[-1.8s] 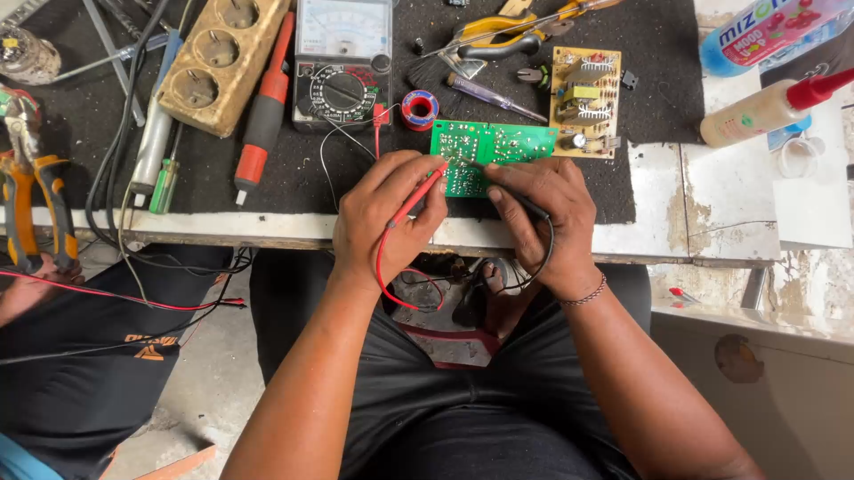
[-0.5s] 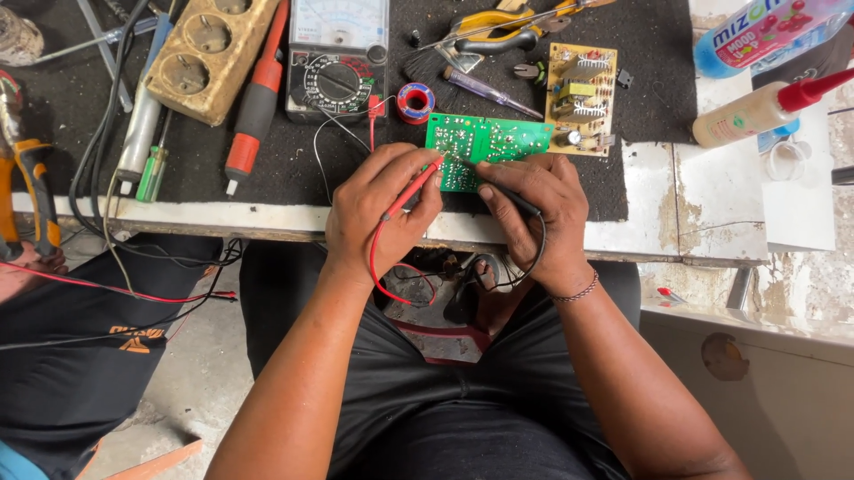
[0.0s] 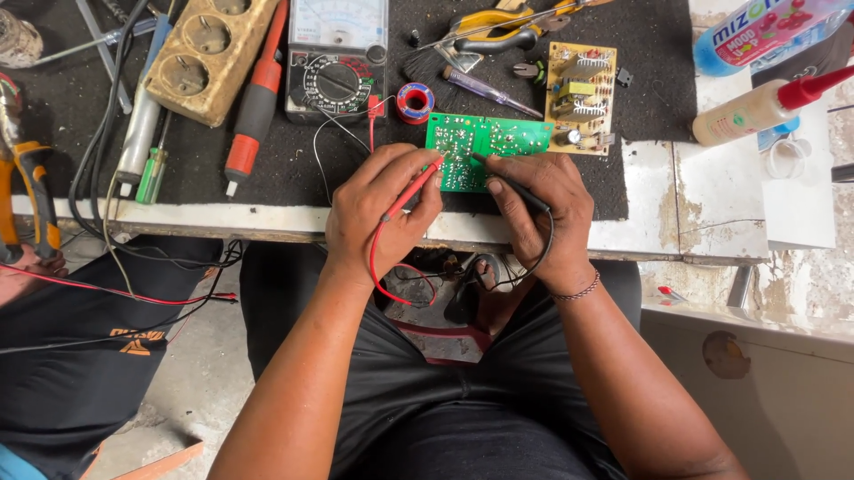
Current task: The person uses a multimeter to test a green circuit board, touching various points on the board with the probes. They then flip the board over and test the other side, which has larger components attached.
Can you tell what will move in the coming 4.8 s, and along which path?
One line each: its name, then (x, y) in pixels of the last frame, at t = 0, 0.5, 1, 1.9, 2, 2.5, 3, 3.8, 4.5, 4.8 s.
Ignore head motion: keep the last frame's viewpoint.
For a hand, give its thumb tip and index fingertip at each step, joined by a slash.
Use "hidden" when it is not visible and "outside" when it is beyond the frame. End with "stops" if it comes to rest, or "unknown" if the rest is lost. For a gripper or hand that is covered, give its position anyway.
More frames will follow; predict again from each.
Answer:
black multimeter probe: (520, 191) (518, 197) (515, 196) (520, 195) (522, 194) (545, 166) (513, 117) (505, 116) (503, 122) (532, 135)
right hand: (490, 180)/(488, 161) (487, 185)/(486, 166) (486, 187)/(482, 167) (489, 183)/(488, 164) (490, 182)/(488, 162) (509, 173)/(525, 139) (471, 146)/(497, 99) (461, 152)/(485, 107) (466, 150)/(484, 104) (503, 139)/(516, 92)

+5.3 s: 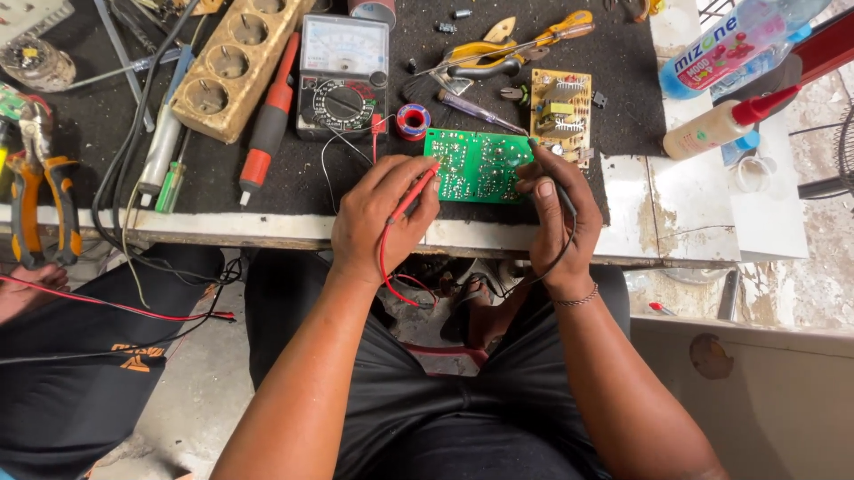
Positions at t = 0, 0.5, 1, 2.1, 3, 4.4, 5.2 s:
black multimeter probe: (552, 177) (532, 185) stops
right hand: (550, 182)/(539, 149) (519, 185)/(514, 158) (508, 186)/(515, 157) (515, 184)/(514, 156) (509, 183)/(512, 157) (505, 189)/(515, 158) (504, 190)/(515, 159)

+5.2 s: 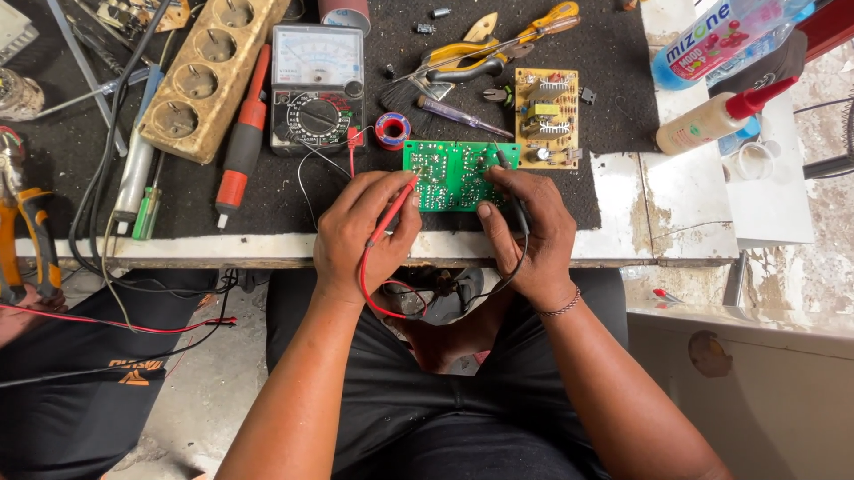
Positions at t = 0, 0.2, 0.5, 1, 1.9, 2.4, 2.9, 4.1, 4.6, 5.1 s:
red multimeter probe: (394, 209) (394, 208) (393, 210) (392, 211) (388, 210) (389, 210) (389, 207) (389, 207) (386, 212) (357, 217)
black multimeter probe: (514, 196) (514, 196) (514, 197) (513, 198) (514, 200) (511, 199) (518, 201) (531, 176) (482, 134) (502, 164)
left hand: (412, 191)/(413, 175) (411, 192)/(414, 176) (411, 192)/(414, 176) (412, 192)/(411, 173) (407, 192)/(410, 174) (407, 190)/(410, 175) (407, 187)/(410, 173) (409, 189)/(410, 170) (406, 190)/(407, 173) (376, 189)/(383, 162)
right hand: (484, 203)/(494, 173) (484, 203)/(494, 173) (484, 203)/(495, 172) (483, 204)/(492, 174) (482, 205)/(492, 174) (500, 200)/(491, 171) (511, 196)/(505, 165) (522, 179)/(516, 144) (442, 166)/(446, 111) (460, 182)/(478, 131)

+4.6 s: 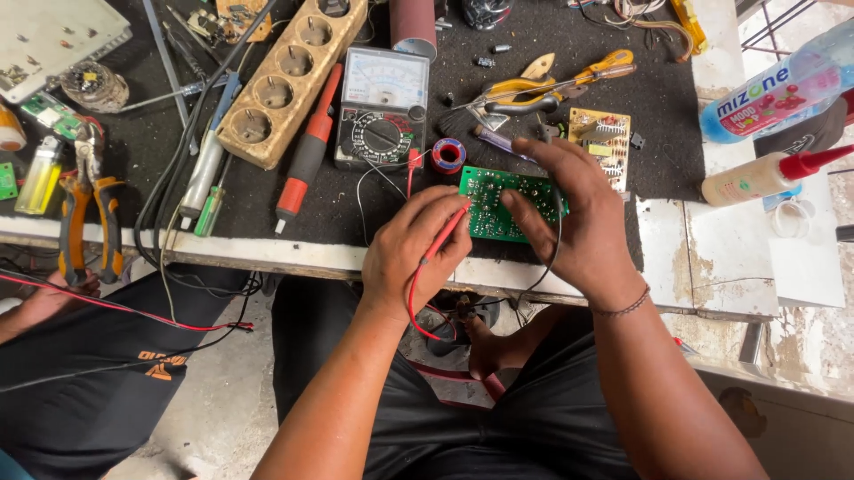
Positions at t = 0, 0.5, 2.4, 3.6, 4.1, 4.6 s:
green circuit board: (511, 207) (511, 201) (520, 202) (517, 200) (516, 201) (526, 191)
red multimeter probe: (444, 235) (424, 238) (515, 13) (411, 120) (417, 145) (439, 195)
black multimeter probe: (552, 171) (563, 201) (573, 197) (570, 197) (568, 193) (584, 187)
analog multimeter: (382, 111) (382, 111) (382, 111) (391, 109) (408, 140) (430, 184)
red and blue solder spool: (447, 156) (447, 156) outside (532, 64) stops
left hand: (465, 216)/(470, 200) (445, 213)/(456, 188) (560, 19)/(522, 17) (431, 149)/(402, 73) (437, 181)/(418, 88) (458, 232)/(443, 146)
right hand: (507, 197)/(521, 146) (517, 213)/(543, 167) (528, 212)/(549, 171) (524, 212)/(549, 167) (496, 240)/(547, 167) (505, 230)/(564, 167)

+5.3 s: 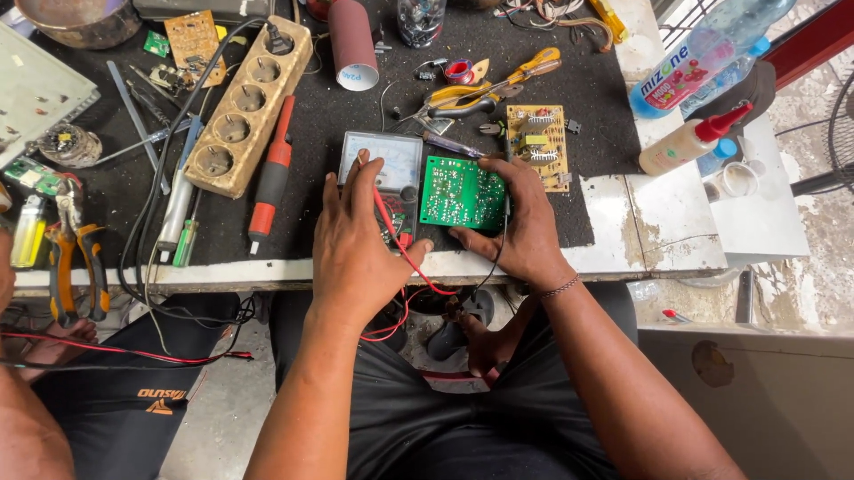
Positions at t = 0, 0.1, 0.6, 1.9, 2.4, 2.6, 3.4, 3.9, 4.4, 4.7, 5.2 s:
red multimeter probe: (382, 211) (380, 206) (403, 224) (422, 247) stops
black multimeter probe: (507, 187) (507, 186) (507, 189) (504, 173) (504, 174) (503, 175) (503, 175) (530, 198) (500, 229) stops
left hand: (426, 249)/(380, 159) (428, 246)/(379, 158) (434, 223)/(412, 180) (432, 229)/(430, 214) stops
right hand: (454, 230)/(484, 165) (454, 230)/(483, 166) (461, 232)/(484, 165) (472, 223)/(478, 178) (472, 223)/(478, 179) (471, 223)/(477, 179) (470, 223)/(477, 178) (511, 211)/(508, 174) (478, 230)/(476, 214) (475, 229)/(470, 215) (477, 231)/(470, 219)

